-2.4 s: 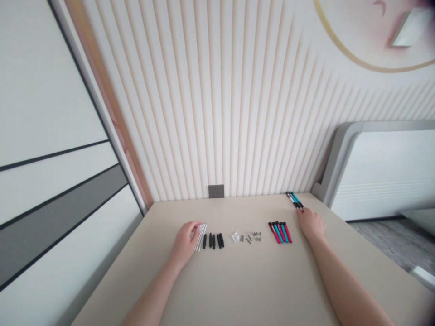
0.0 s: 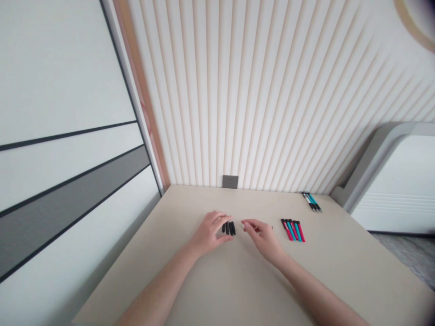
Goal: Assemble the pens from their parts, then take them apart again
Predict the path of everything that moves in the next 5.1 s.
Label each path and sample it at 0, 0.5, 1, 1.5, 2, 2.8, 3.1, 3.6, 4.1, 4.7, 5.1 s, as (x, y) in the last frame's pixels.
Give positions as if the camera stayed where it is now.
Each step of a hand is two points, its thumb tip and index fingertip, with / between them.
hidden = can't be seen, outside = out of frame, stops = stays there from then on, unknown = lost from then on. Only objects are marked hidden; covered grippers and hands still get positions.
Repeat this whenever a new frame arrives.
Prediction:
black pen grip section: (228, 233) (236, 238) (241, 230) (241, 228) (242, 228) (234, 232) stops
small metal spring: hidden hidden hidden hidden hidden hidden hidden hidden (254, 228) (252, 227) (243, 231)
left hand: (233, 239)/(233, 219) (241, 253)/(244, 230) (231, 230)/(236, 219) (215, 216)/(219, 209) (216, 223)/(218, 222) (231, 234)/(233, 232) (231, 235)/(235, 232) (231, 231)/(234, 231) (229, 230)/(232, 230) (229, 232)/(231, 232) (230, 234)/(232, 232)
right hand: (246, 223)/(241, 224) (237, 237)/(235, 240) (241, 232)/(239, 232) (241, 233)/(239, 227) (241, 234)/(238, 228) (241, 236)/(237, 231) (241, 237)/(237, 231) (260, 226)/(256, 224) (257, 230)/(253, 229) (252, 226)/(252, 229) (245, 231)/(246, 233)

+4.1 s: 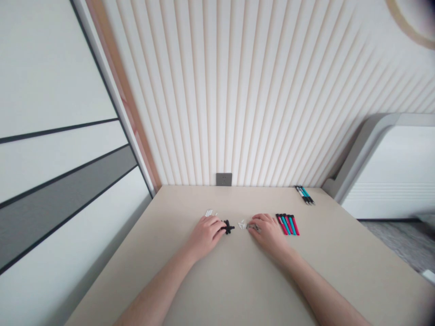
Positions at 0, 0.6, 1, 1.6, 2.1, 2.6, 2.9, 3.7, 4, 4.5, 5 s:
black pen grip section: (228, 228) (228, 229) (229, 231) (212, 211) (210, 213) (214, 216) (224, 224) (225, 224) (225, 224) (225, 222) (228, 230)
white ink refill: (213, 220) (213, 220) (213, 220) (213, 220) (213, 220) (208, 254) (249, 219) (243, 220) (242, 220) (235, 223) (229, 231)
small metal spring: (249, 226) (247, 225) (237, 230) hidden hidden hidden hidden hidden hidden hidden hidden
left hand: (224, 230)/(227, 230) (224, 232)/(225, 232) (225, 234)/(227, 232) (210, 214)/(212, 213) (207, 216)/(209, 215) (212, 219)/(213, 218) (221, 228)/(222, 227) (222, 227)/(222, 227) (222, 227)/(222, 227) (221, 226)/(221, 225) (225, 232)/(225, 231)
right hand: (252, 228)/(249, 227) (247, 225)/(247, 227) (240, 230)/(241, 232) (226, 237)/(221, 238) (210, 242)/(212, 244) (222, 247)/(214, 248) (256, 216)/(256, 210) (255, 215)/(257, 212) (254, 216)/(255, 213) (245, 223)/(245, 227) (241, 229)/(243, 240)

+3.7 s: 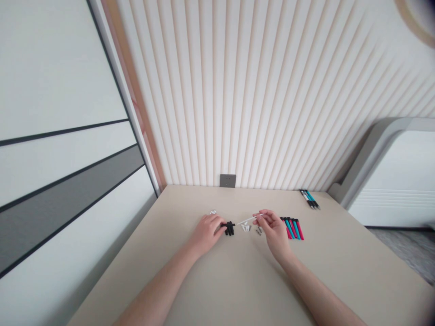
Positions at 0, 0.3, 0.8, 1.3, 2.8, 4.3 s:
white ink refill: (248, 220) (247, 220) (241, 223) (233, 231) (231, 229) (231, 227)
left hand: (226, 227)/(226, 227) (226, 227)/(226, 227) (225, 226)/(225, 225) (229, 232)/(229, 231) (232, 225)/(234, 222) (233, 225)/(233, 221)
right hand: (260, 217)/(261, 214) (259, 217)/(259, 215) (249, 224)/(249, 228) (245, 230)/(246, 241) (237, 237)/(237, 249) (238, 235)/(237, 245)

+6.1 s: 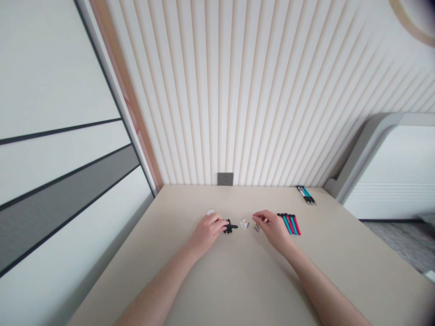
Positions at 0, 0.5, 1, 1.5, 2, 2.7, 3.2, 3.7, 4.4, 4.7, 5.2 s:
black pen grip section: (231, 226) (232, 227) (234, 230) (233, 228) (234, 230) (235, 234) (238, 230) (240, 231) (236, 230) stops
white ink refill: hidden hidden hidden hidden hidden (228, 233) (228, 228) (230, 231) (227, 223) stops
silver pen tip: (254, 216) (241, 227) (241, 230) (242, 228) (242, 231) hidden hidden hidden hidden hidden hidden
left hand: (225, 228)/(229, 226) (226, 229)/(229, 227) (229, 230)/(231, 229) (228, 230)/(230, 229) (228, 231)/(231, 230) (230, 237)/(233, 233) (228, 232)/(229, 227) (228, 231)/(225, 234) (228, 225)/(227, 226) (232, 232)/(234, 231) (230, 229)/(233, 228)
right hand: (255, 218)/(254, 220) (244, 228)/(242, 228) (243, 229)/(241, 230) (242, 231)/(240, 227) (242, 232)/(240, 232) (241, 238)/(233, 236) (243, 235)/(237, 232) (244, 234)/(239, 232) (241, 235)/(235, 237) (239, 237)/(233, 237) (244, 229)/(238, 227)

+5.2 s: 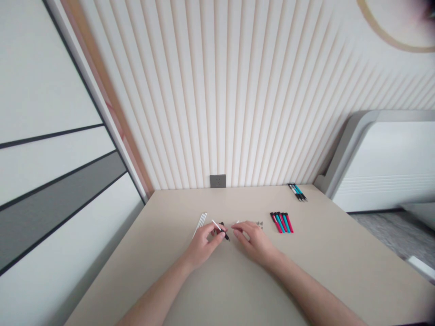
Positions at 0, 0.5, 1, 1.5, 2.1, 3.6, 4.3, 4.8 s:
black pen grip section: (225, 235) (222, 235) (221, 247) stops
white ink refill: (218, 227) (226, 224) (232, 246) stops
red pen barrel: (276, 223) (274, 219) (272, 216) (261, 208) (233, 234) (223, 230) stops
left hand: (223, 233)/(226, 232) (225, 237)/(226, 235) (227, 249)/(228, 248) (227, 250)/(226, 249) (226, 244)/(229, 231) (221, 231)/(224, 229) stops
right hand: (237, 232)/(231, 230) (265, 213)/(262, 212) (272, 217)/(274, 222) (258, 208)/(257, 206) (238, 226)/(235, 221) (241, 230)/(237, 227) (240, 228)/(241, 231) (237, 227)/(239, 228)

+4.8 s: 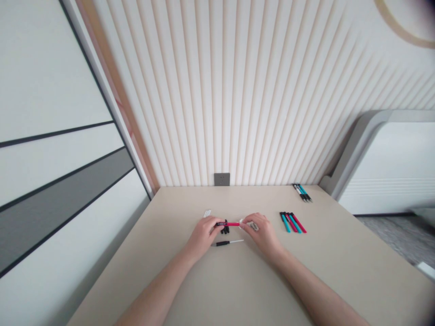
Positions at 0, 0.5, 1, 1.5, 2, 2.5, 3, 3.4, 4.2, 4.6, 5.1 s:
black pen grip section: (222, 244) (222, 244) (221, 245) (230, 236) (239, 224) (254, 208) (255, 209) (248, 217) (246, 224) stops
white ink refill: (234, 242) (234, 242) hidden hidden hidden (250, 217) (247, 217) hidden hidden hidden hidden
silver pen tip: (213, 245) (213, 245) (214, 246) (222, 235) (233, 219) (260, 202) (263, 203) (257, 214) (255, 224) (255, 226) (254, 228)
red pen barrel: (228, 224) (225, 217) (218, 212) (202, 206) (222, 226) (228, 223) (230, 228) (230, 222) (227, 224) stops
left hand: (224, 226)/(226, 224) (222, 220)/(224, 221) (218, 217)/(218, 215) (207, 213)/(209, 210) (221, 226)/(225, 223) (224, 228)/(226, 226) (228, 233)/(229, 232) (224, 227)/(226, 225) (222, 226)/(222, 225) stops
right hand: (241, 224)/(243, 226) (243, 224)/(237, 220) (224, 251)/(219, 246) (235, 238)/(227, 236) (242, 225)/(235, 224) (257, 213)/(253, 209) (257, 213)/(254, 210) (250, 219)/(253, 214) (244, 226)/(245, 225) (246, 222)/(245, 240) (242, 227)/(241, 230)

